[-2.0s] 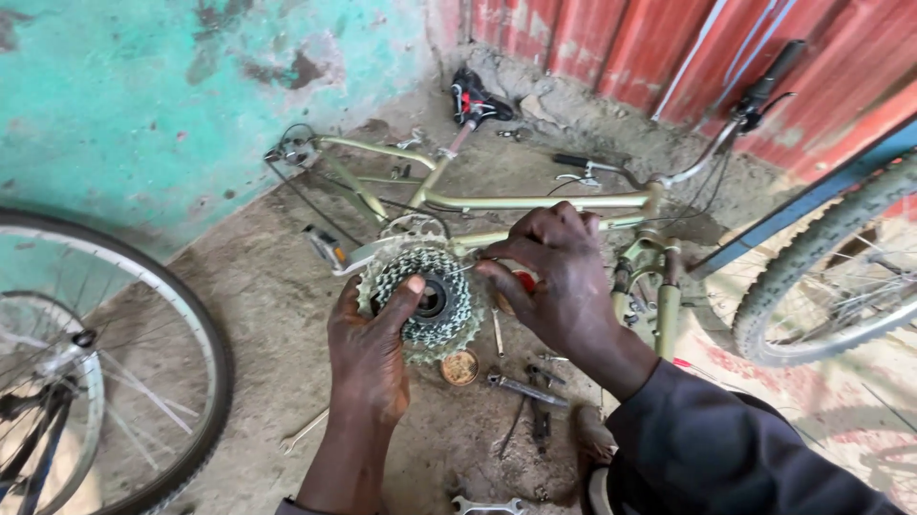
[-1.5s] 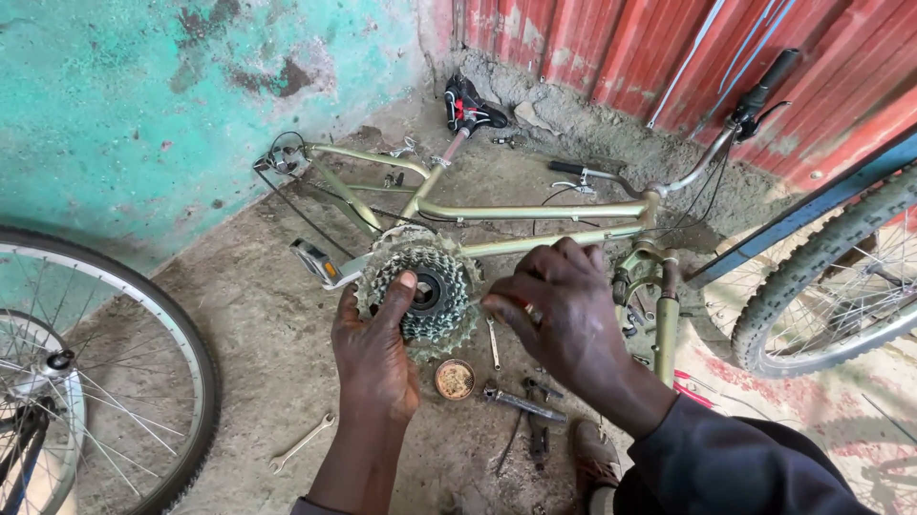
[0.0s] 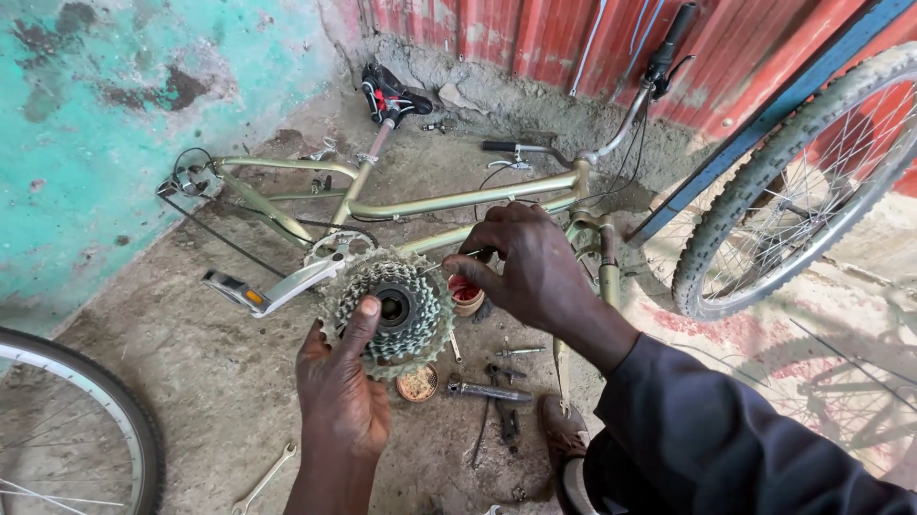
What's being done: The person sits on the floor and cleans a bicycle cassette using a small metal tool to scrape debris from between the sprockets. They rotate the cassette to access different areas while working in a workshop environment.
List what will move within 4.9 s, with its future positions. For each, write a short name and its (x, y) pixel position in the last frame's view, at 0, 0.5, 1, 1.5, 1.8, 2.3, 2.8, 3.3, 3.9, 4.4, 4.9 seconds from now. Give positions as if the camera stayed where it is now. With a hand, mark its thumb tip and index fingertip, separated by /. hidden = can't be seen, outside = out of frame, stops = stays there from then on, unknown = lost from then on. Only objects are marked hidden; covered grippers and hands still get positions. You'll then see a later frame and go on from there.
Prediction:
metal bicycle cassette: (387, 310) (393, 320) (388, 332) (351, 312) (356, 311) (357, 291) (367, 291) (375, 288) (377, 291) (386, 293) (393, 308)
small black-handled screwdriver: (456, 260) (438, 266) (441, 277) (459, 245) (438, 240) (436, 249) (439, 246) (443, 244) (439, 248) (439, 249) (428, 270)
left hand: (366, 310)/(338, 309) (386, 326)/(371, 305) (380, 336)/(361, 323) (340, 310)/(319, 313) (343, 302)/(331, 298) (343, 285)/(331, 288) (345, 280)/(339, 282) (346, 274)/(338, 280) (354, 275)/(340, 282) (357, 270)/(326, 282) (386, 270)/(350, 274)
right hand: (445, 265)/(471, 257) (433, 271)/(451, 266) (429, 291)/(455, 281) (444, 253)/(463, 254) (445, 228)/(441, 239) (414, 261)/(443, 258) (412, 261)/(452, 257) (415, 262)/(447, 251) (410, 267)/(442, 255) (413, 265)/(443, 253) (410, 280)/(435, 262)

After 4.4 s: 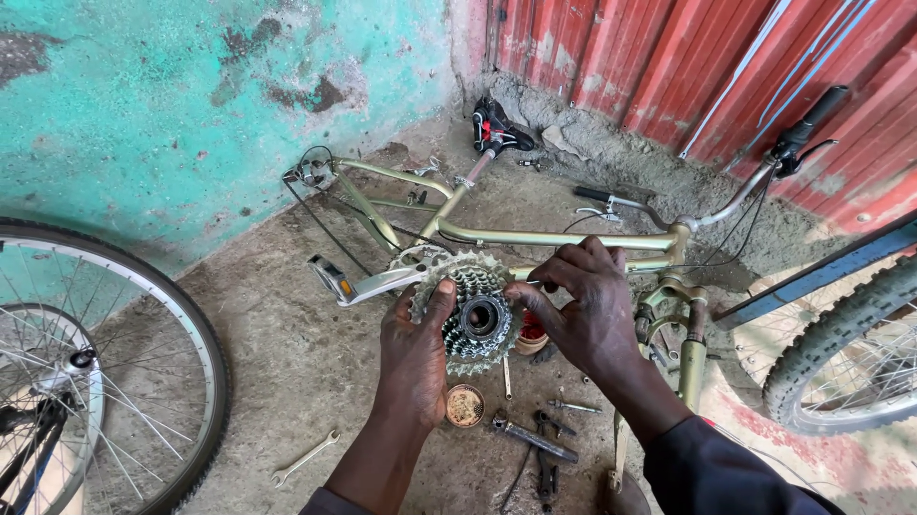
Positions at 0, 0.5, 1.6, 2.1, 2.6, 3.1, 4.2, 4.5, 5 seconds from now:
metal bicycle cassette: (470, 313) (473, 329) (469, 361) (465, 348) (459, 321) (461, 309) (452, 307) stops
small black-handled screwdriver: (530, 283) (516, 301) (497, 321) (500, 318) (500, 313) (491, 312) (487, 302) stops
left hand: (452, 287)/(415, 291) (478, 292)/(438, 288) (465, 311)/(447, 314) (468, 314)/(460, 329) (453, 295)/(456, 310) (446, 292)/(439, 293) (436, 286)/(433, 277) stops
right hand: (503, 294)/(532, 288) (499, 307)/(524, 295) (483, 337)/(501, 318) (497, 317)/(508, 304) (498, 310)/(509, 300) (484, 314)/(501, 306) (486, 299)/(498, 297) stops

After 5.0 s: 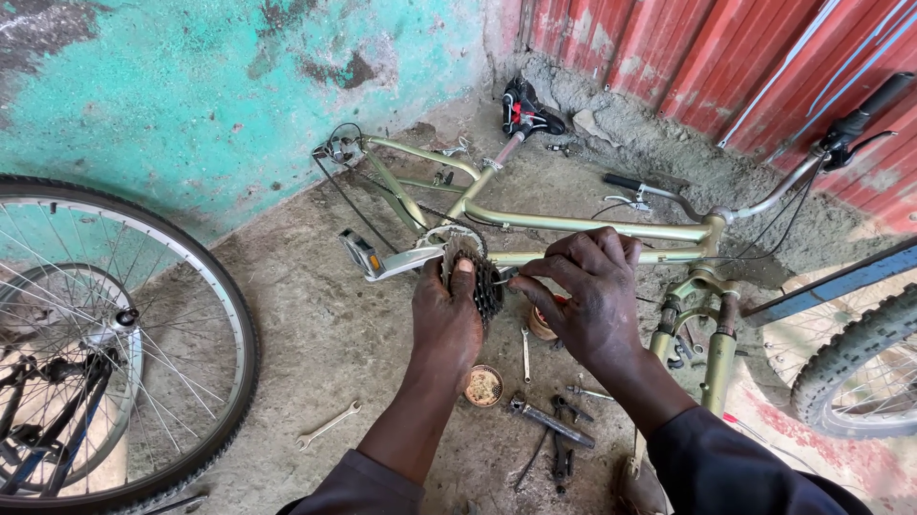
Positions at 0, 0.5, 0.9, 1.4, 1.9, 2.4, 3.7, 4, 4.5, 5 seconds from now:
metal bicycle cassette: (479, 285) (471, 278) (461, 273) (471, 275) (471, 278) (476, 281) (468, 261) (451, 283) (411, 289) (412, 288)
small black-handled screwdriver: (514, 279) (513, 277) (515, 277) (528, 268) (534, 263) (534, 263) (528, 276) (511, 304) (507, 298) (490, 310)
left hand: (463, 264)/(464, 259) (460, 264)/(431, 264) (435, 260)/(424, 276) (415, 242)/(423, 267) (415, 238)/(432, 264) (419, 240)/(434, 264) (383, 253)/(424, 248) (408, 254)/(458, 236) (365, 234)/(402, 245) (363, 239)/(397, 249)
right hand: (511, 276)/(523, 272) (508, 274)/(523, 275) (514, 271)/(529, 270) (528, 267)/(537, 265) (533, 262)/(544, 260) (532, 260)/(544, 258) (508, 277)/(517, 279) (482, 308)/(494, 313) (508, 309)/(506, 296) (496, 323)/(487, 299)

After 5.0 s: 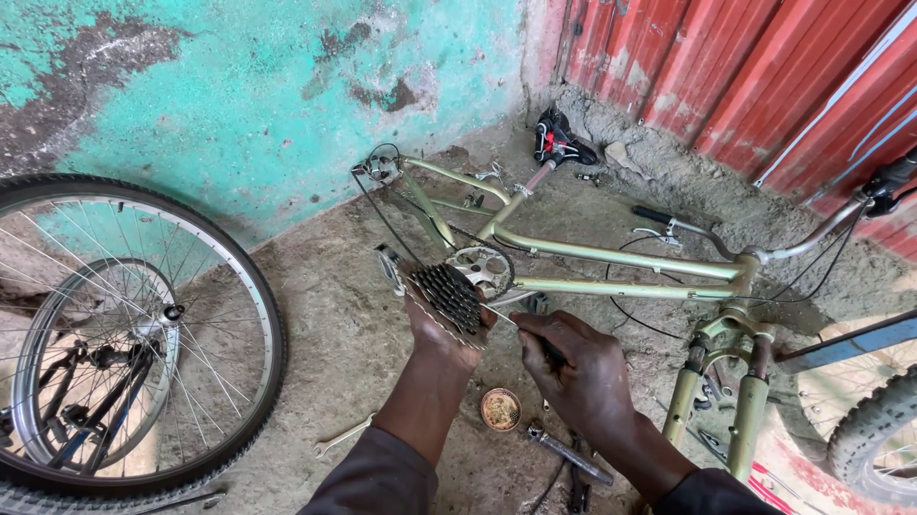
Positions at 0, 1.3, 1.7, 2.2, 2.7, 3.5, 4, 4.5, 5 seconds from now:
small black-handled screwdriver: (520, 328) (517, 328) (515, 328) (512, 333) (509, 332) (519, 333) (530, 316) (535, 304) (499, 329)
left hand: (403, 253)/(435, 264) (403, 259)/(428, 273) (401, 258)/(424, 273) (393, 255)/(413, 271) (403, 259)/(408, 268) (393, 253)/(409, 261) (401, 249)/(445, 259) (395, 260)/(400, 237) (397, 249)/(446, 251)
right hand: (525, 340)/(518, 317) (518, 340)/(512, 322) (516, 342)/(511, 324) (512, 345)/(505, 327) (517, 351)/(506, 326) (483, 368)/(495, 293) (531, 322)/(526, 318) (538, 317)/(527, 311) (500, 337)/(481, 314)

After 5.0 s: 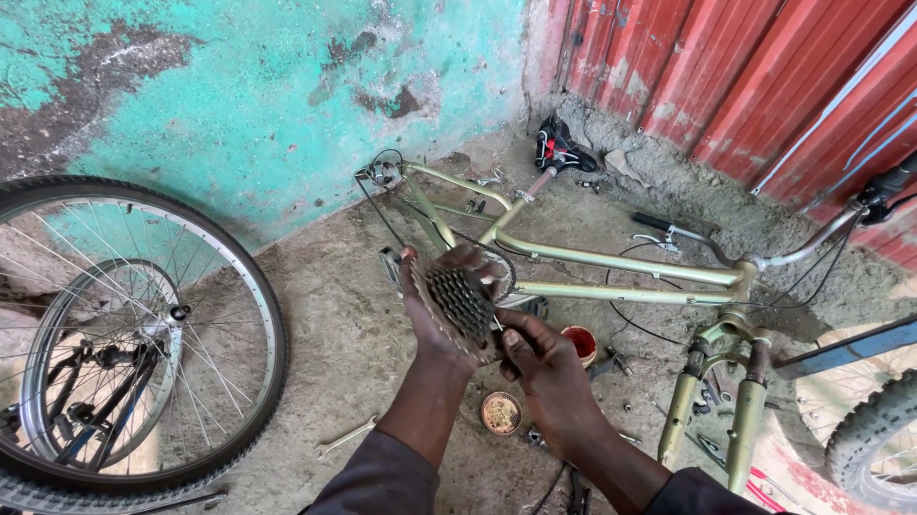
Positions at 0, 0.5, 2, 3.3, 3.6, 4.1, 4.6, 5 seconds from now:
metal bicycle cassette: (457, 303) (448, 304) (454, 303) (437, 302) (447, 306) (457, 313) (438, 306) (440, 307)
small black-handled screwdriver: (504, 333) (526, 324) (516, 338) (511, 339) (512, 340) (505, 339) (519, 334) (513, 335)
left hand: (405, 253)/(454, 256) (387, 252)/(418, 274) (403, 259)/(419, 272) (393, 250)/(406, 258) (396, 250)/(415, 266) (394, 246)/(465, 256) (393, 247)/(420, 264) (397, 253)/(414, 261)
right hand: (505, 341)/(487, 318) (527, 342)/(522, 318) (517, 347)/(508, 325) (517, 357)/(509, 338) (516, 358)/(508, 334) (506, 362)/(495, 333) (521, 356)/(514, 326) (518, 359)/(509, 328)

